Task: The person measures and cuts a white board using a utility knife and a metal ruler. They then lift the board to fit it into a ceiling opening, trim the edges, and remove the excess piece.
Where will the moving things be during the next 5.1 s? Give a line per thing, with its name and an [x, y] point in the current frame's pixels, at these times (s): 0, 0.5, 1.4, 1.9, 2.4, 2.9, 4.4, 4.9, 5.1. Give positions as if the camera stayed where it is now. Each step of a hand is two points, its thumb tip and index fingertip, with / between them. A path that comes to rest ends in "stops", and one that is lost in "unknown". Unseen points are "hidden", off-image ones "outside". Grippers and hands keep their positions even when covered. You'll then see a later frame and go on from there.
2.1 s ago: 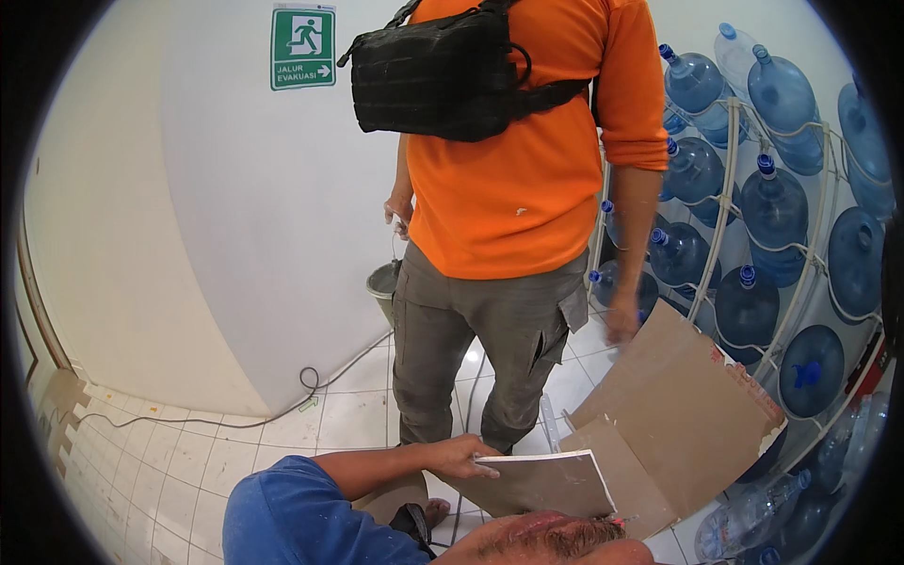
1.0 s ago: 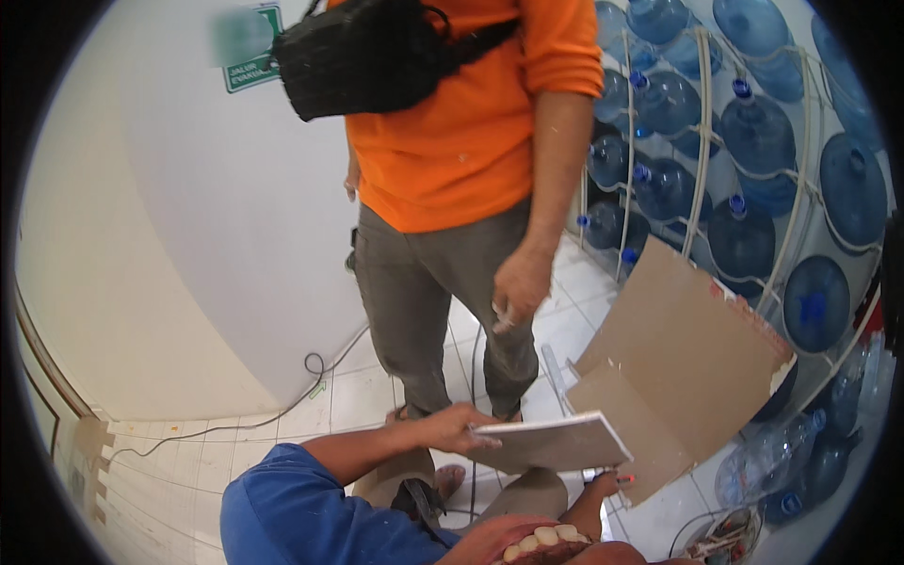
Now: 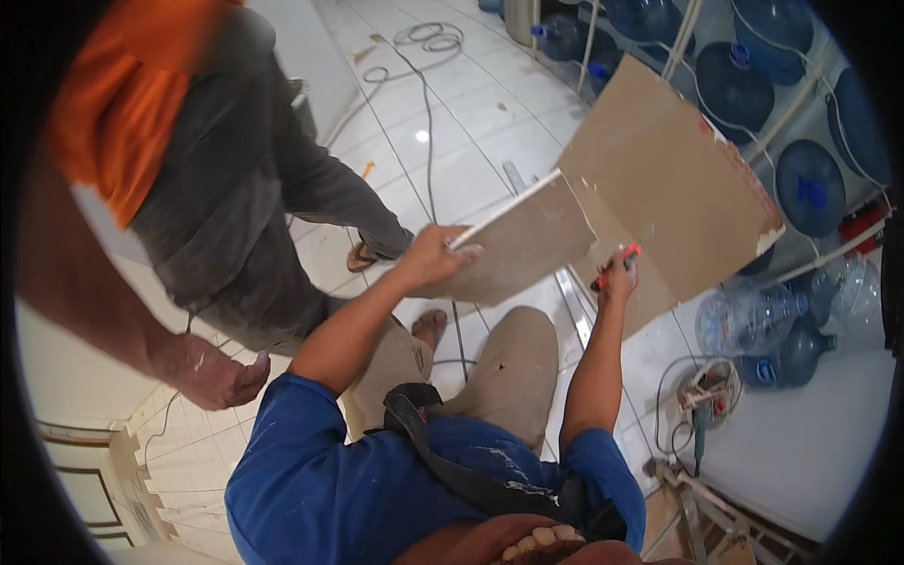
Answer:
white gypsum board with brown back: [516, 247] [515, 247] [484, 204] [518, 204] [539, 227] [525, 245] [547, 171] [558, 114] [539, 119]
red and black utility knife: [617, 264] [612, 255] [528, 299] [575, 249] [624, 269] [629, 248] [637, 295] [615, 288] [579, 284]
left hand: [479, 254]/[478, 240] [466, 252]/[464, 237] [506, 219]/[490, 170] [528, 165]/[513, 144] [553, 218]/[555, 177] [548, 206]/[531, 192] [422, 140]/[418, 144] [250, 44]/[396, 13] [467, 173]/[481, 152]
right hand: [617, 249]/[616, 252] [599, 243]/[604, 232] [497, 312]/[521, 274] [554, 246]/[557, 253] [604, 259]/[610, 265] [616, 243]/[618, 242] [628, 278]/[630, 286] [600, 272]/[605, 268] [572, 269]/[575, 261]

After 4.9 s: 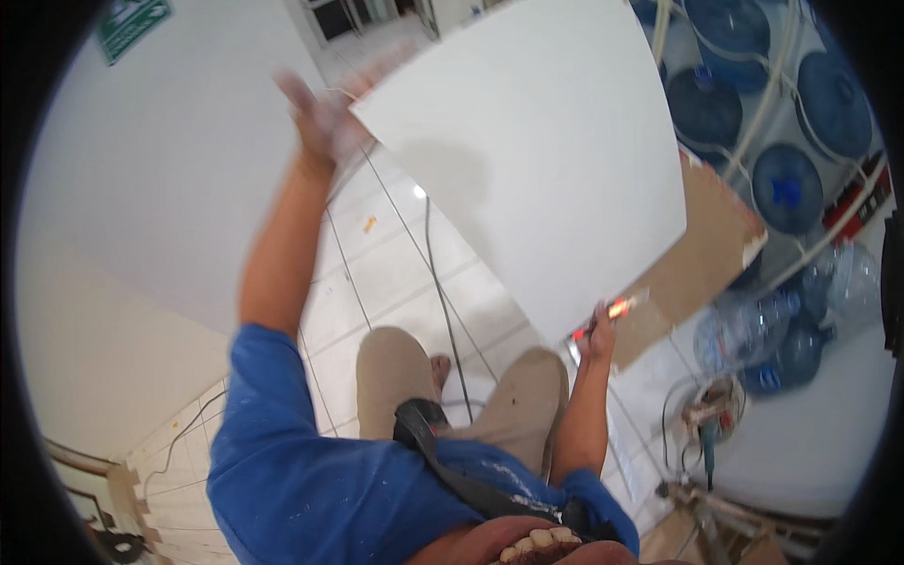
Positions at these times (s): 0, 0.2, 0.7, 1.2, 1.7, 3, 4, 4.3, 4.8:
white gypsum board with brown back: [537, 162] [518, 167] [477, 179] [477, 187] [479, 188] [497, 229] [777, 472] hidden hidden
red and black utility knife: [605, 316] [570, 318] [582, 324] [557, 318] [536, 318] [572, 492] outside hidden hidden
left hand: [279, 98]/[395, 79] [458, 216]/[470, 200] [423, 202]/[442, 207] [410, 194]/[435, 193] [429, 201]/[449, 201] [432, 225]/[444, 247] [715, 366]/[707, 353] outside unknown
right hand: [589, 303]/[592, 299] [562, 304]/[565, 297] [587, 306]/[582, 302] [560, 299]/[555, 295] [534, 294]/[530, 298] [582, 477]/[578, 475] outside unknown

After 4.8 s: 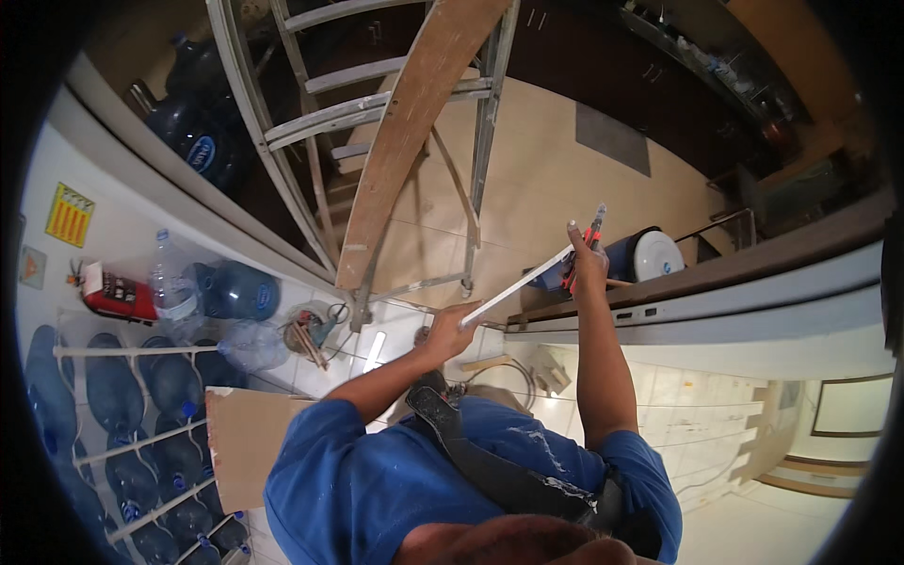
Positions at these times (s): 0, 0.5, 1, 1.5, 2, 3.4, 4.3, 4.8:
white gypsum board with brown back: [516, 287] [544, 230] [577, 188] [588, 180] [594, 155] [493, 30] [369, 5] outside
red and black utility knife: [589, 243] [603, 196] [608, 164] [616, 163] [619, 137] [506, 17] outside outside
left hand: [479, 322]/[479, 307] [492, 299]/[489, 264] [409, 291]/[400, 295] [419, 277]/[411, 286] [437, 256]/[430, 267] [451, 135]/[446, 151] outside outside
right hand: [571, 230]/[572, 242] [596, 204]/[605, 212] [603, 176]/[605, 179] [608, 169]/[607, 172] [614, 147]/[615, 153] [509, 21]/[505, 21] outside outside

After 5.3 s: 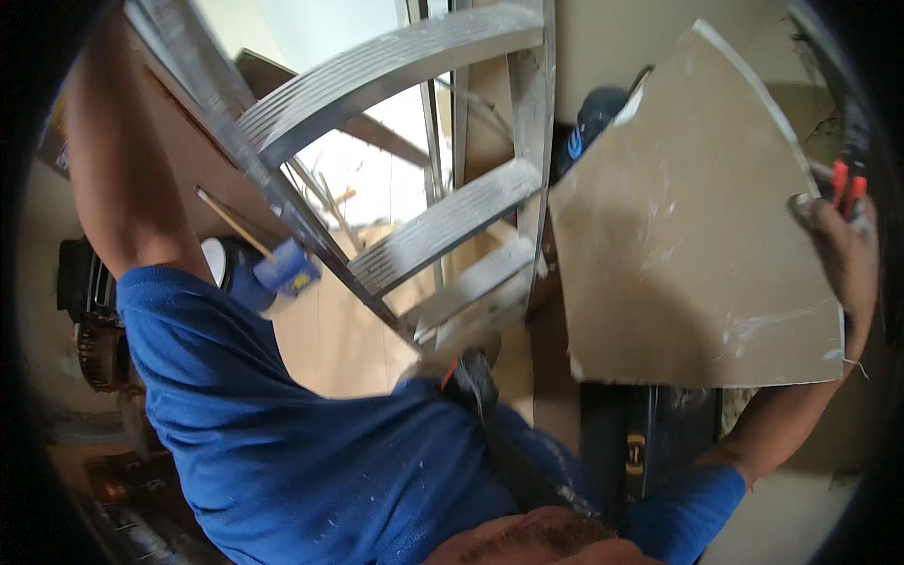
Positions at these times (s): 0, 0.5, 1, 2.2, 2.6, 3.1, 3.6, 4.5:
white gypsum board with brown back: [692, 233] [669, 54] outside hidden hidden hidden hidden hidden
red and black utility knife: [849, 181] outside outside hidden hidden hidden hidden hidden
right hand: [809, 194]/[809, 171] [727, 10]/[743, 16] outside unknown

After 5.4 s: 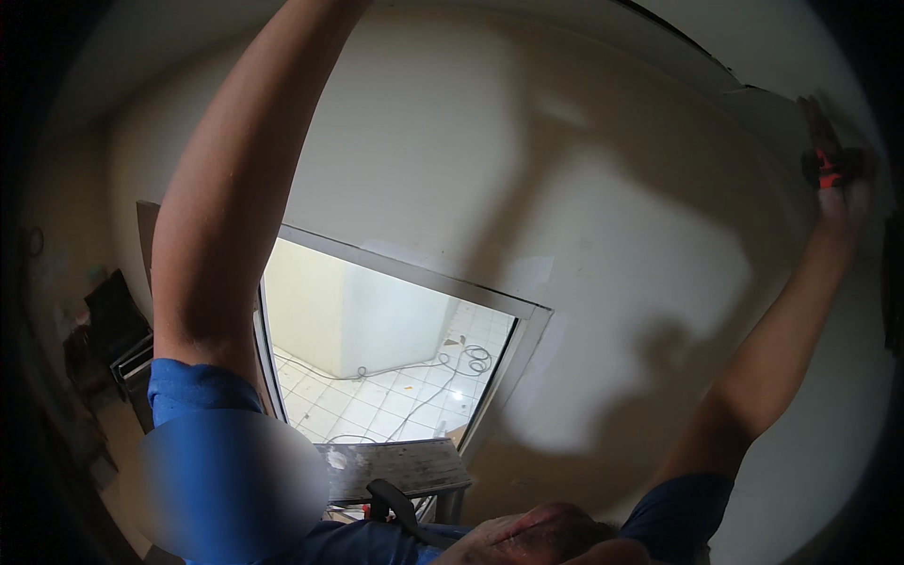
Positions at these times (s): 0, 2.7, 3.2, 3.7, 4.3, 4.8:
white gypsum board with brown back: [756, 35] [731, 30] [699, 42] [705, 21] [769, 8] [748, 16]
red and black utility knife: [829, 167] [790, 184] [797, 177] [810, 153] [838, 138] [849, 146]
right hand: [855, 152]/[821, 101] [798, 133]/[810, 159] [802, 122]/[807, 141] [812, 97]/[823, 125] unknown

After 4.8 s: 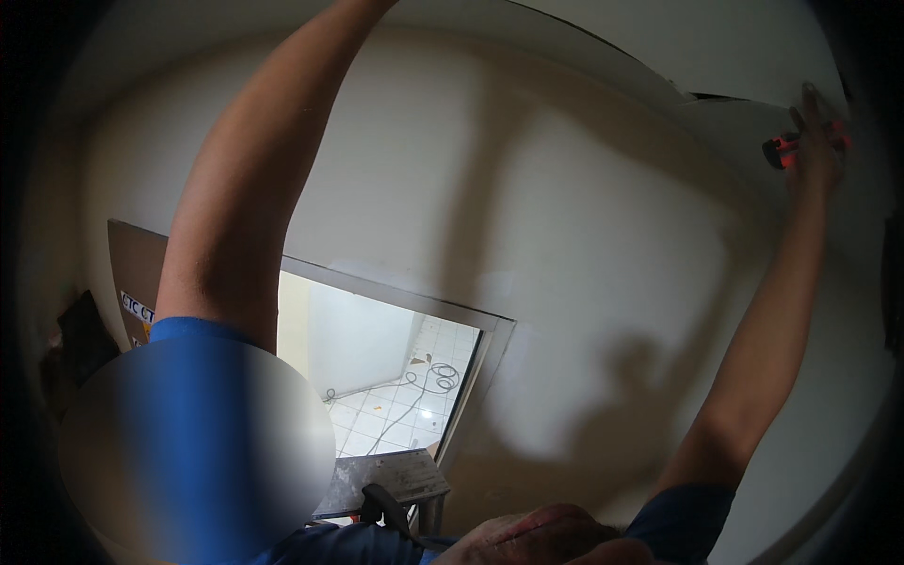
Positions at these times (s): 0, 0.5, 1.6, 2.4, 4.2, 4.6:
white gypsum board with brown back: [699, 35] [700, 38] [662, 29] [673, 39] [654, 15] [656, 14]
red and black utility knife: [802, 145] [808, 144] [805, 130] [802, 113] stops
right hand: [796, 86]/[815, 106] [807, 86]/[823, 101] [803, 75]/[824, 102] [800, 65]/[820, 85] [793, 69]/[808, 85] [795, 67]/[812, 84]

